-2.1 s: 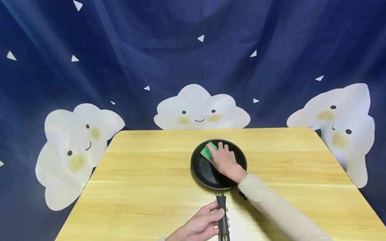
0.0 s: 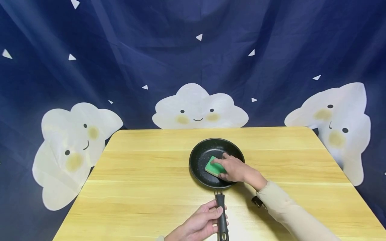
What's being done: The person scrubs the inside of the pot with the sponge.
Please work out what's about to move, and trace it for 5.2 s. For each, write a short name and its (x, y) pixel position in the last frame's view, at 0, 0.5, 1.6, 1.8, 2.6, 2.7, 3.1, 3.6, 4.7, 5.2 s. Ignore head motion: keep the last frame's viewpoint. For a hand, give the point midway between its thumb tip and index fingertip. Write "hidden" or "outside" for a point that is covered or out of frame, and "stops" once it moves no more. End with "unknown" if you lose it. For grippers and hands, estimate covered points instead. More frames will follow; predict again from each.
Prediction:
green and yellow sponge: (216, 168) (213, 171) (207, 174) (205, 173) (202, 168) (201, 168) (201, 163) (203, 159) (212, 151) (216, 155)
right hand: (214, 170) (211, 174) (203, 173) (200, 171) (195, 164) (195, 163) (196, 158) (199, 154) (211, 154) (215, 155)

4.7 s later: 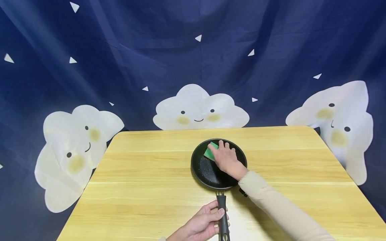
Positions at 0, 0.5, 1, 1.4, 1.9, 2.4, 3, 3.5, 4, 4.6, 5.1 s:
green and yellow sponge: (213, 152) (217, 156) (220, 162) (219, 169) (216, 172) (214, 174) (209, 175) (204, 171) (200, 164) (204, 157) (212, 152)
right hand: (212, 154) (216, 156) (219, 165) (217, 171) (213, 175) (211, 176) (204, 173) (198, 168) (196, 159) (200, 153) (210, 153)

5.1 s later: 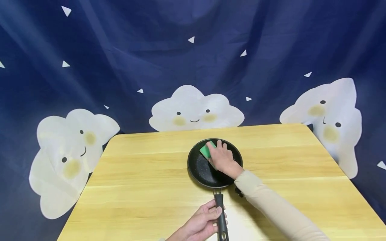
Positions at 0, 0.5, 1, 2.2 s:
green and yellow sponge: (209, 151) (214, 153) (217, 161) (244, 152)
right hand: (207, 153) (214, 156) (216, 165) (244, 153)

